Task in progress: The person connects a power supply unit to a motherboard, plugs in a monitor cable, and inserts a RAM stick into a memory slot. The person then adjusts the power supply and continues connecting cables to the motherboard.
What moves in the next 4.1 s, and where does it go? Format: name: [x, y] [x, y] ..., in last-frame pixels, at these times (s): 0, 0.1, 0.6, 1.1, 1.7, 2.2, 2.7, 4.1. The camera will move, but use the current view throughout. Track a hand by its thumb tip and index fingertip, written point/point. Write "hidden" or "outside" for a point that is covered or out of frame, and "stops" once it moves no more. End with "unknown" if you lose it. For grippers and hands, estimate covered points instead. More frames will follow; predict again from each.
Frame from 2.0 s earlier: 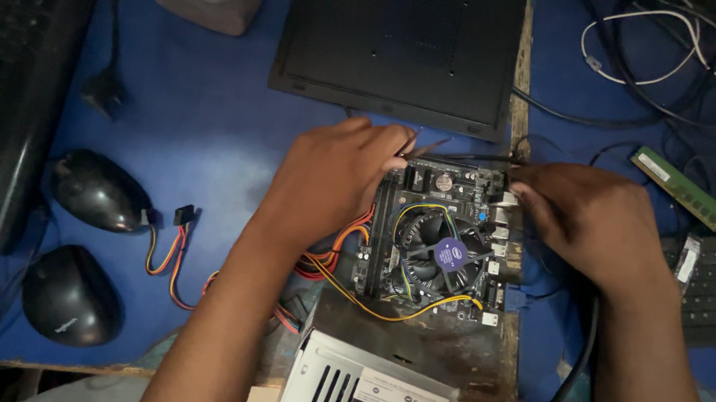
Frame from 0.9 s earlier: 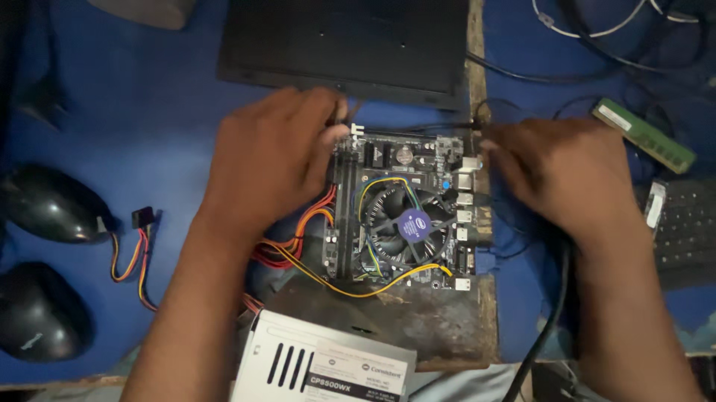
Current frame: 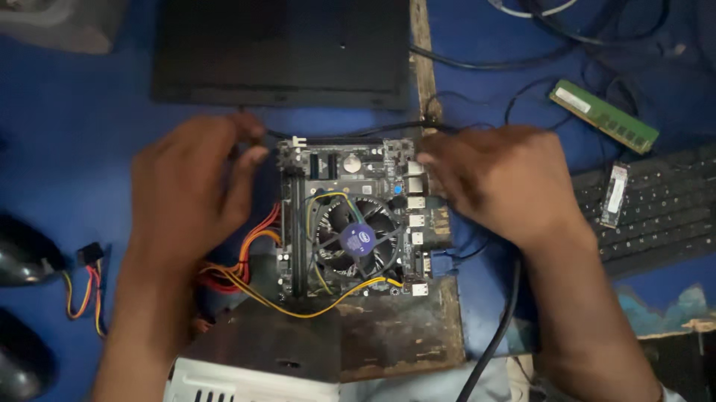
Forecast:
metal tweezers: [244, 121] [245, 123] [249, 139] [254, 156] [259, 156] [330, 246] hidden [434, 161]
left hand: [259, 145]/[248, 139] [257, 147]/[244, 143] [262, 159]/[254, 156] [256, 174]/[255, 173] [286, 171]/[273, 170] [347, 252]/[352, 234] [263, 170]/[261, 160] [269, 178]/[264, 161]
right hand: [426, 160]/[440, 154] [426, 160]/[440, 152] [421, 166]/[436, 164] [437, 171]/[443, 164] [419, 189]/[425, 158] [394, 254]/[378, 225] unknown

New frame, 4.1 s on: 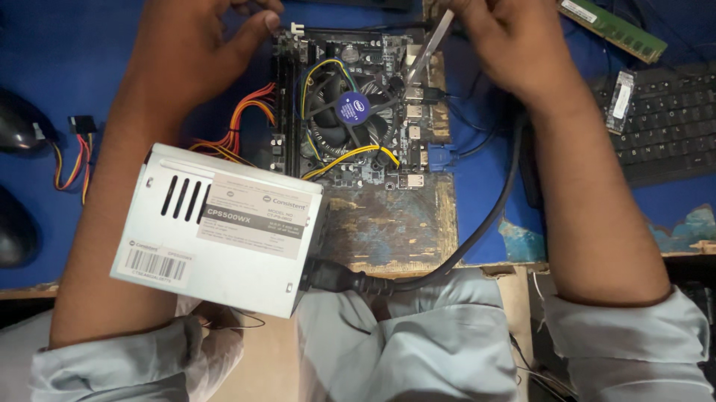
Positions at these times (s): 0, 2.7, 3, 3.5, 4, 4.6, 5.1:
silver power supply unit: [218, 231] [218, 231] [277, 232] [273, 235] [281, 233] [277, 237] [276, 237]
black power cord with plug: [336, 277] [336, 277] [336, 277] [352, 273] [359, 260] [358, 259] [362, 274]
left hand: [267, 24]/[264, 9] [322, 138]/[298, 90] [319, 135]/[302, 119] [310, 136]/[296, 130] [306, 137]/[292, 131] [306, 140]/[294, 135] [301, 138]/[287, 133]

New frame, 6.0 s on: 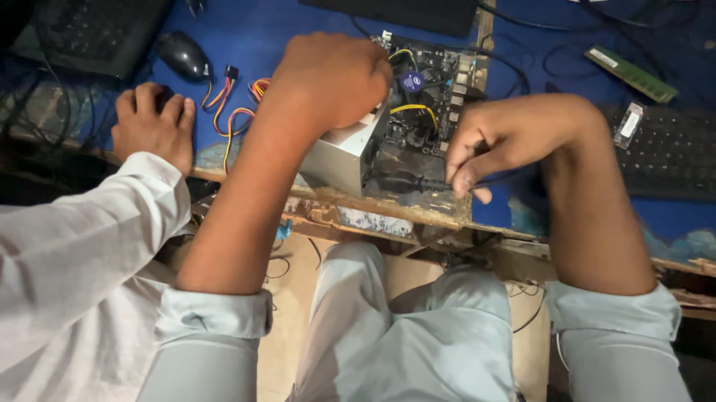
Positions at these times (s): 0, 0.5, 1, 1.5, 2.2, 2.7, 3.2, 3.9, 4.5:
metal tweezers: hidden hidden hidden hidden [496, 24] [488, 27] [481, 31] [483, 42] [479, 42]
silver power supply unit: [343, 145] [345, 146] [321, 110] stops
black power cord with plug: [403, 182] [491, 197] stops
left hand: [379, 62]/[369, 74] [377, 49]/[376, 40] outside [355, 27]/[357, 16] [356, 39]/[362, 35] [358, 44]/[359, 41] [355, 47]/[360, 45] [356, 48]/[368, 43] [360, 47]/[367, 27]
right hand: [468, 183]/[471, 191] outside [478, 27]/[495, 40] [498, 9]/[488, 42] outside/[478, 31] outside/[473, 29] outside/[472, 29] outside/[470, 34] [480, 0]/[466, 36]

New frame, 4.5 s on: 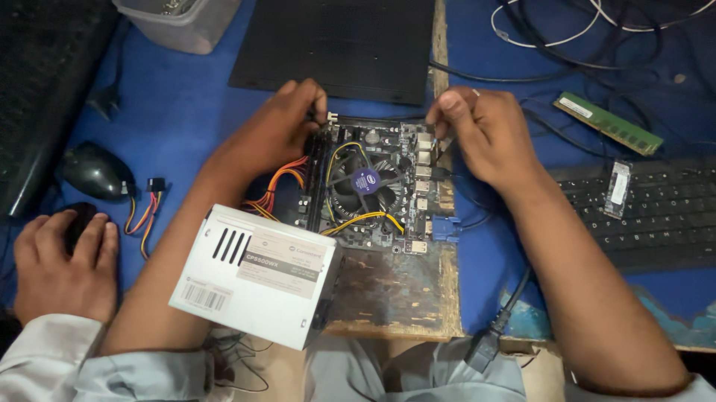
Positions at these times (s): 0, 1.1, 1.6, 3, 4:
left hand: [312, 129]/[316, 110] [315, 127]/[320, 109] [317, 129]/[321, 111] [314, 129]/[321, 114] [320, 138]/[338, 121]
right hand: [445, 93]/[433, 120] [438, 99]/[431, 126] [435, 101]/[431, 125] stops

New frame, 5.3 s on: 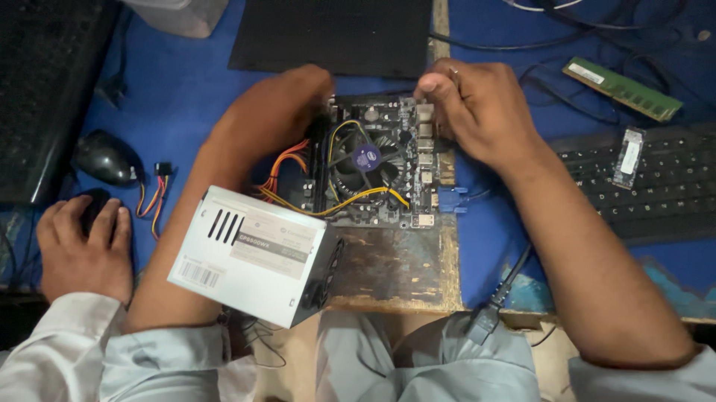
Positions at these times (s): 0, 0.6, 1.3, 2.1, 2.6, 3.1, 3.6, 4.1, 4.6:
metal tweezers: [443, 106] [460, 99] [401, 119] [339, 97] [342, 103] stops
left hand: [312, 103]/[324, 92] [305, 117]/[314, 106] [307, 115]/[311, 97] [308, 115]/[311, 97] [307, 116]/[314, 102] stops
right hand: [426, 75]/[424, 95] [461, 52]/[452, 72] [426, 126]/[398, 96] [347, 105]/[359, 99] [342, 115]/[354, 105] stops

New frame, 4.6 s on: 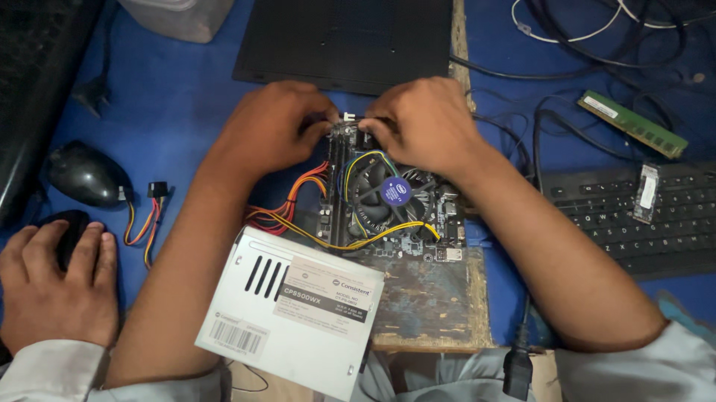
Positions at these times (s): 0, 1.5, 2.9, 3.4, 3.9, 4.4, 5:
metal tweezers: [360, 121] [360, 121] [358, 119] [358, 121] [358, 118] [348, 100] [349, 121]
right hand: [363, 129]/[374, 123] [364, 130]/[373, 123] [363, 127]/[371, 122] [363, 124]/[369, 120] [361, 118]/[374, 119] [361, 112]/[355, 92] [383, 125]/[360, 119]

